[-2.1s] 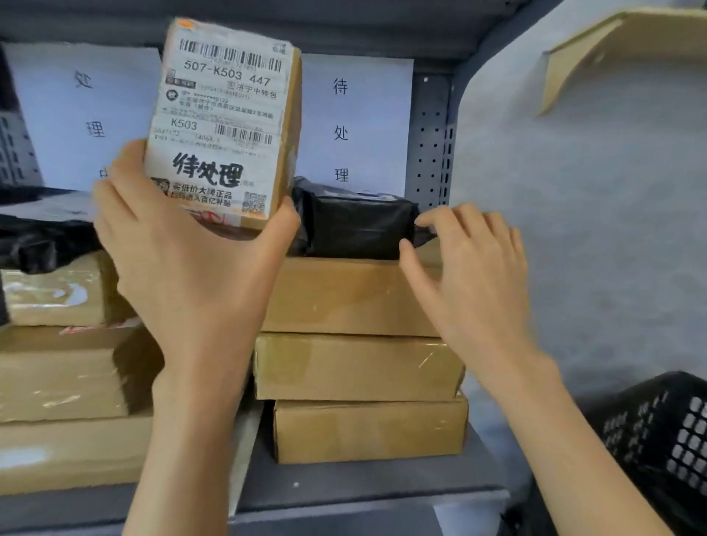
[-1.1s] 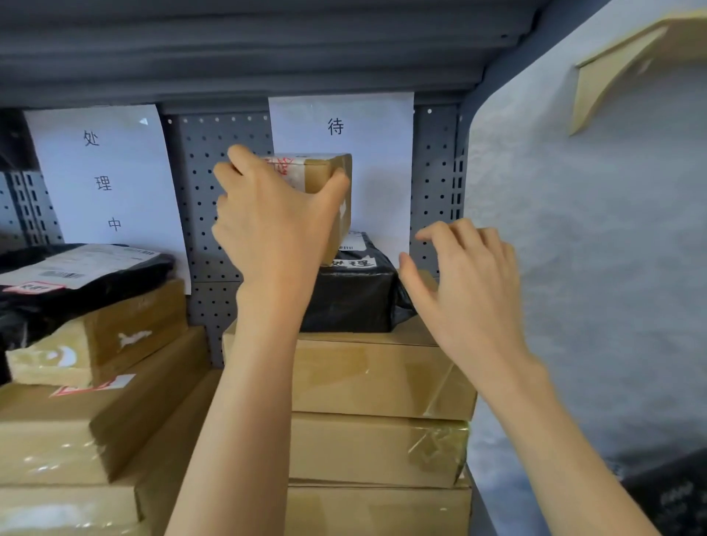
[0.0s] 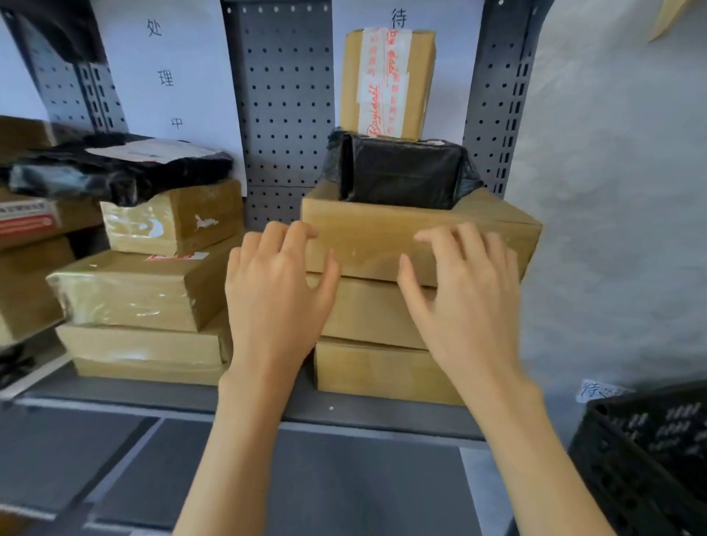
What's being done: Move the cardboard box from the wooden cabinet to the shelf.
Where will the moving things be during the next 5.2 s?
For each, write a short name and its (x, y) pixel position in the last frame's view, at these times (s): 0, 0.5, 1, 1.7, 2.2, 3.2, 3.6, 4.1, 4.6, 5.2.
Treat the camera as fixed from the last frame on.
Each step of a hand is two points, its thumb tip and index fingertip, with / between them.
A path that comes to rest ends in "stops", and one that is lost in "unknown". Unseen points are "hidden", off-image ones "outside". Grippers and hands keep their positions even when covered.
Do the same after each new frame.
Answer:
left hand: (326, 247)/(310, 241) (120, 381)/(101, 375) outside unknown
right hand: (410, 252)/(422, 244) (212, 356)/(232, 343) outside outside outside outside outside outside outside outside

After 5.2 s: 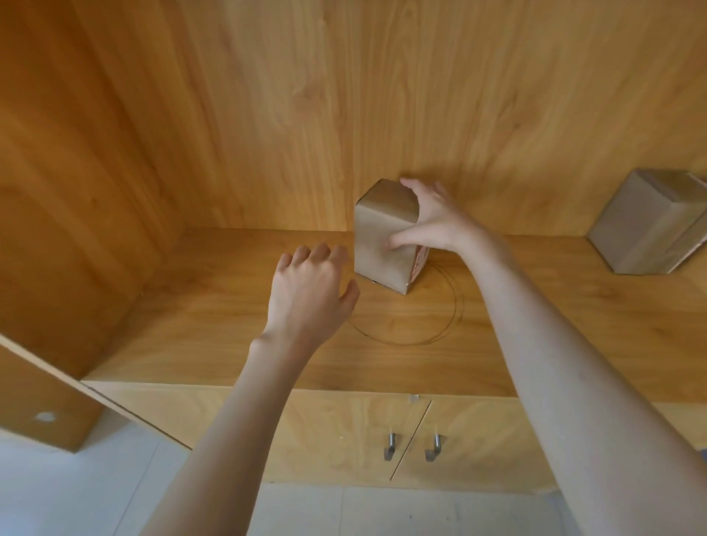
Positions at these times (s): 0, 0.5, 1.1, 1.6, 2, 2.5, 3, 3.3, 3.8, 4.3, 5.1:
small cardboard box with barcode label and red-bordered sticker: (390, 235) (404, 281) (468, 260) (484, 229) (697, 188) hidden hidden hidden hidden hidden hidden
left hand: (347, 279)/(336, 265) (470, 345)/(369, 220) (550, 287)/(315, 219) unknown
right hand: (383, 245)/(400, 176) (404, 303)/(415, 191) unknown

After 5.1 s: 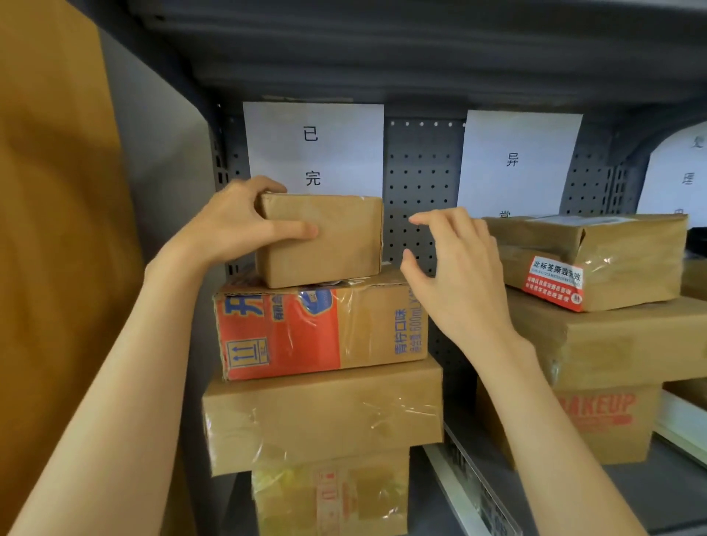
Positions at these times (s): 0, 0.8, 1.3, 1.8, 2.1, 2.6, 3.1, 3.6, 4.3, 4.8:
small cardboard box with barcode label and red-bordered sticker: (320, 238) (306, 229) stops
left hand: (324, 229)/(292, 192) (290, 237)/(254, 185) (150, 535)/(126, 504) unknown
right hand: (407, 251)/(413, 222) (383, 283)/(388, 250) (327, 510)/(341, 454) outside unknown

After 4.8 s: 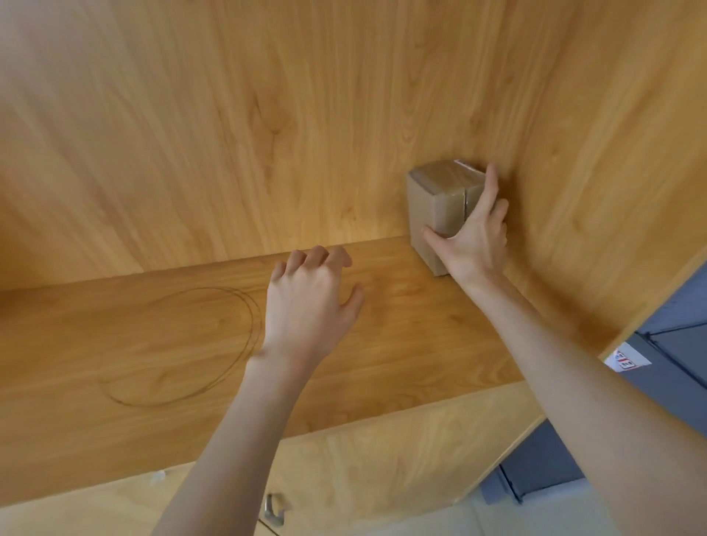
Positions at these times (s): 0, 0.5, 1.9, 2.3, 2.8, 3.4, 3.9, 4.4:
small cardboard box with full-face white label: (447, 216) (511, 284) hidden hidden hidden hidden hidden hidden
left hand: (355, 290)/(342, 270) (478, 227)/(355, 217) unknown
right hand: (420, 226)/(496, 164) (485, 435)/outside unknown

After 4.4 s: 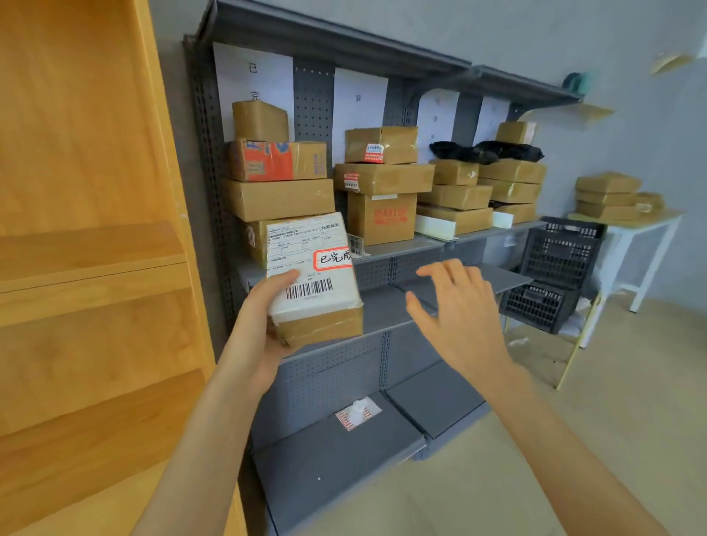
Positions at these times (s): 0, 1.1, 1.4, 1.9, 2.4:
small cardboard box with full-face white label: (314, 279) (313, 123) (303, 119) (292, 122) (290, 124)
left hand: (298, 276)/(304, 266) (314, 108)/(306, 113) (300, 100)/(288, 112) (289, 102)/(281, 116) (280, 107)/(280, 114)
right hand: (413, 295)/(424, 281) (368, 152)/(368, 143) (342, 132)/(341, 123) (329, 126)/(328, 119) (327, 130)/(327, 124)

